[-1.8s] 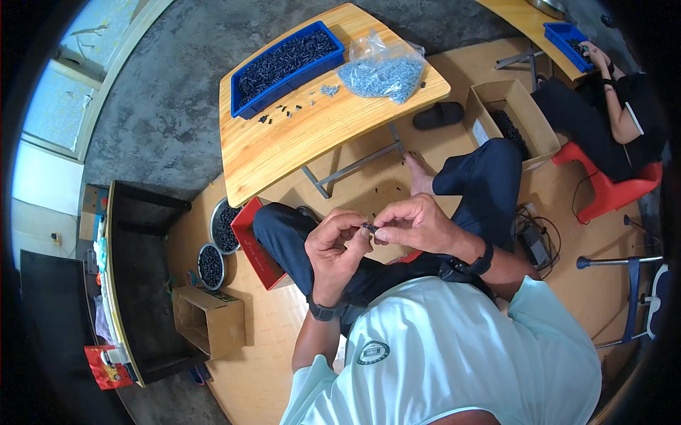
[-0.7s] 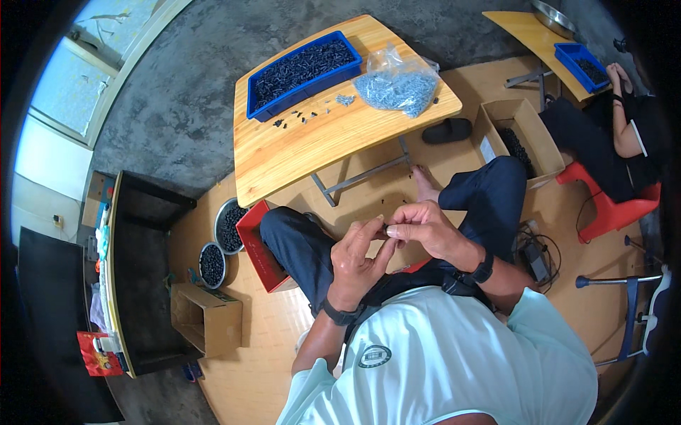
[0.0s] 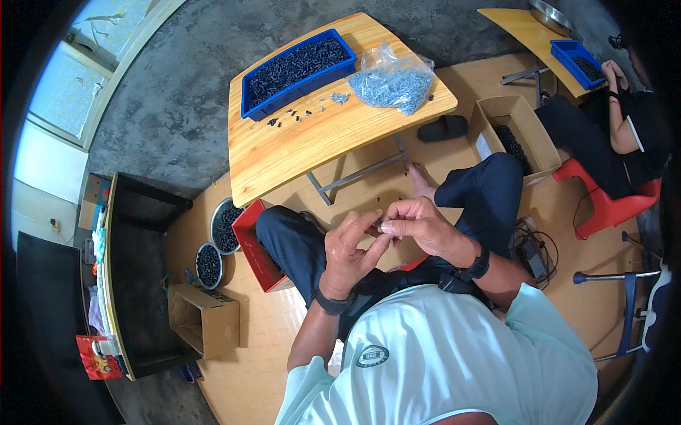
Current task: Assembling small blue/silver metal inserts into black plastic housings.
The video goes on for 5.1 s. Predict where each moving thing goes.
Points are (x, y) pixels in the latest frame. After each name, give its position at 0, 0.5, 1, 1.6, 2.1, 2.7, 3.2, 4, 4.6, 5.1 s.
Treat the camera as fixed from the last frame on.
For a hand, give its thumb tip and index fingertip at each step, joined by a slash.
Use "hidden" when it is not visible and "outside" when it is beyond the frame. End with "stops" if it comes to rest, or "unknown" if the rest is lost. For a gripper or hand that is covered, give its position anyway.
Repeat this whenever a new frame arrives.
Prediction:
black plastic housing: (379, 226) (388, 238) (384, 237) (378, 235) (380, 238) (382, 237) hidden hidden hidden (323, 241)
left hand: (387, 232)/(379, 215) (394, 243)/(389, 222) (395, 241)/(389, 223) (380, 241)/(376, 225) (380, 243)/(380, 228) (388, 253)/(386, 229) (376, 232)/(383, 228) (371, 228)/(379, 229) (371, 217)/(371, 205) (327, 243)/(323, 236)
right hand: (386, 226)/(382, 229) (392, 237)/(389, 240) (393, 231)/(392, 235) (383, 235)/(376, 237) (384, 237)/(376, 244) (383, 242)/(378, 244) (374, 250)/(379, 246) (374, 250)/(377, 243) (371, 225)/(369, 228) (338, 239)/(338, 249)

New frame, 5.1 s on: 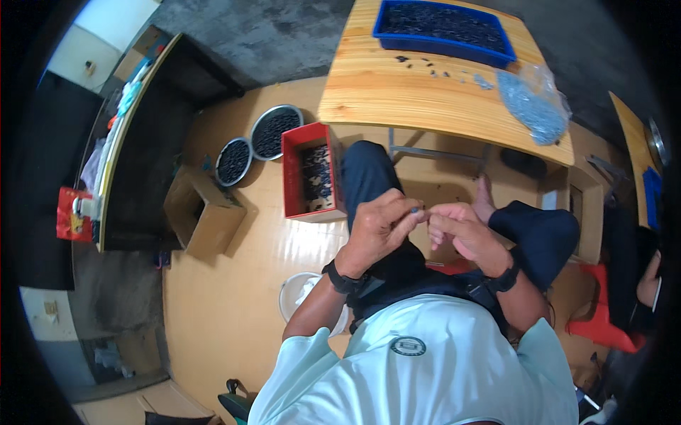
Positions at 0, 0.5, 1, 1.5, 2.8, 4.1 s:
left hand: (418, 215)/(419, 205) (277, 151)/(280, 156) (384, 108)/(384, 109) (432, 82)/(428, 78) (413, 73)/(411, 72) (437, 69)/(437, 69)
right hand: (432, 217)/(421, 225) (453, 183)/(440, 189) (430, 139)/(422, 144) (411, 172)/(407, 172) (416, 174)/(414, 177) (413, 176)/(412, 178)

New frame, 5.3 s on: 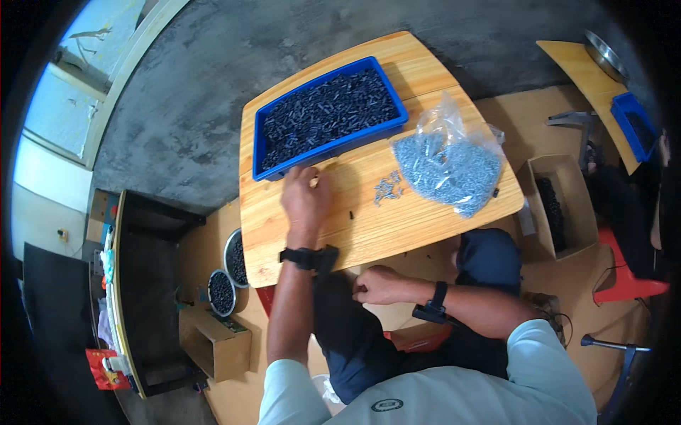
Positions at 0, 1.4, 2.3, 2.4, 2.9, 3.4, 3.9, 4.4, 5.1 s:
handful of black plastic housings: hidden (295, 137) (267, 145) (266, 154) (295, 189) (310, 185) (316, 199) stops
left hand: (322, 175)/(318, 174) (299, 136)/(294, 135) (275, 120)/(277, 127) (275, 129)/(278, 135) (307, 179)/(309, 185) (319, 177)/(313, 178) (292, 177)/(306, 181) (257, 186)/(281, 183) (242, 195)/(268, 193)
right hand: (356, 298)/(358, 295) (349, 301)/(354, 300) (349, 302)/(353, 300) (351, 300)/(354, 298) (329, 283)/(326, 299) (331, 270)/(317, 291) (334, 274)/(319, 289) (331, 283)/(316, 276) (313, 296)/(299, 273)

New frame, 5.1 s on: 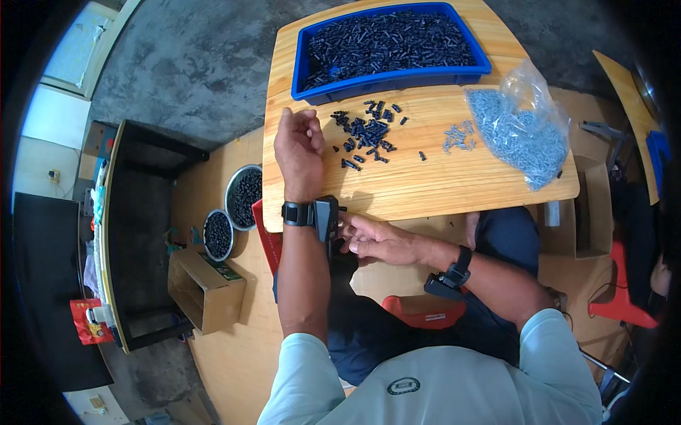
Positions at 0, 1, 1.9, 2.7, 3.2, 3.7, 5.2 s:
black plastic housing: hidden (345, 178) (406, 193) (404, 186) (396, 184) (408, 184) (440, 173)
left hand: (275, 114)/(310, 115) (344, 186)/(343, 176) (408, 200)/(403, 187) (399, 193)/(394, 180) (393, 191)/(390, 183) (407, 190)/(403, 184) (399, 177)/(399, 172)
right hand: (348, 250)/(330, 219) (370, 245)/(354, 219) (420, 187)/(399, 195) (408, 190)/(404, 180) (425, 174)/(426, 174) (411, 191)/(409, 185) (442, 177)/(435, 175)

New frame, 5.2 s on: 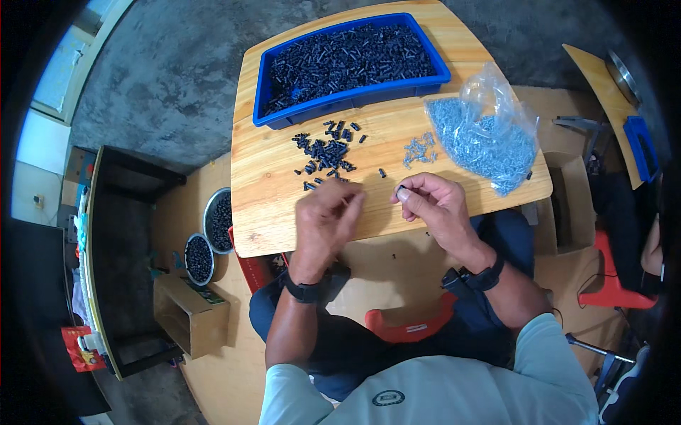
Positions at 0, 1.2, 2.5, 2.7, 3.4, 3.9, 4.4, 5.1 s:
black plastic housing: hidden (347, 167) (417, 202) (414, 200) (418, 197) (421, 198) (400, 191) (371, 195)
left hand: (359, 197)/(359, 191) (341, 172)/(341, 169) (415, 210)/(416, 200) (412, 205)/(413, 197) (418, 203)/(418, 194) (420, 202)/(420, 196) (406, 198)/(409, 186) (377, 201)/(378, 187)
right hand: (403, 192)/(396, 191) (511, 195)/(509, 186) (524, 178)/(530, 164) (531, 172)/(534, 165) (631, 178)/(630, 174) (627, 181)/(627, 186) (594, 165)/(589, 157) (379, 191)/(375, 193)

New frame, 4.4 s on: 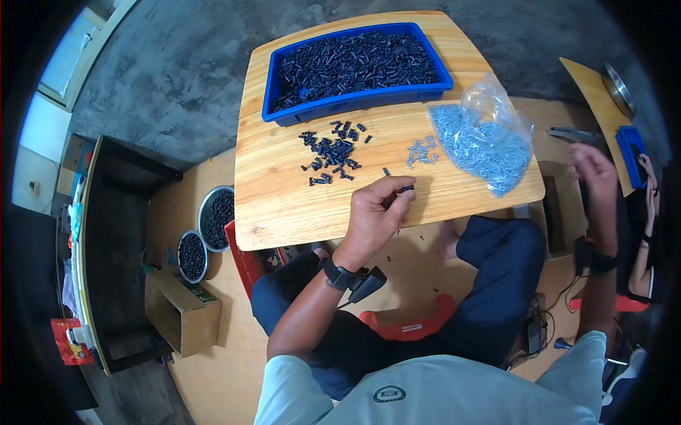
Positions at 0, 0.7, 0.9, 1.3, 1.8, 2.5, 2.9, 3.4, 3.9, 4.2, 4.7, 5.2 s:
black plastic housing: (405, 189) (379, 191) (375, 189) (377, 191) (372, 180) (375, 182) (387, 193) (366, 225) (366, 248) (378, 246) (389, 239) (392, 239)
left hand: (411, 196)/(414, 184) (384, 197)/(386, 183) (377, 194)/(375, 179) (377, 199)/(375, 185) (370, 189)/(367, 179) (372, 188)/(376, 179) (356, 191)/(356, 187) (297, 180)/(293, 175) (360, 173)/(358, 167) (387, 170)/(387, 165) (405, 172)/(406, 166) (402, 172)/(401, 167)
right hand: (588, 172)/(583, 164) (387, 187)/(382, 190) (385, 183)/(377, 187) (389, 187)/(376, 189) (381, 189)/(375, 178) (377, 189)/(377, 177) (386, 199)/(388, 192) (368, 233)/(368, 225) (369, 253)/(371, 245) (380, 252)/(384, 243) (391, 247)/(395, 237) (395, 246)/(398, 236)

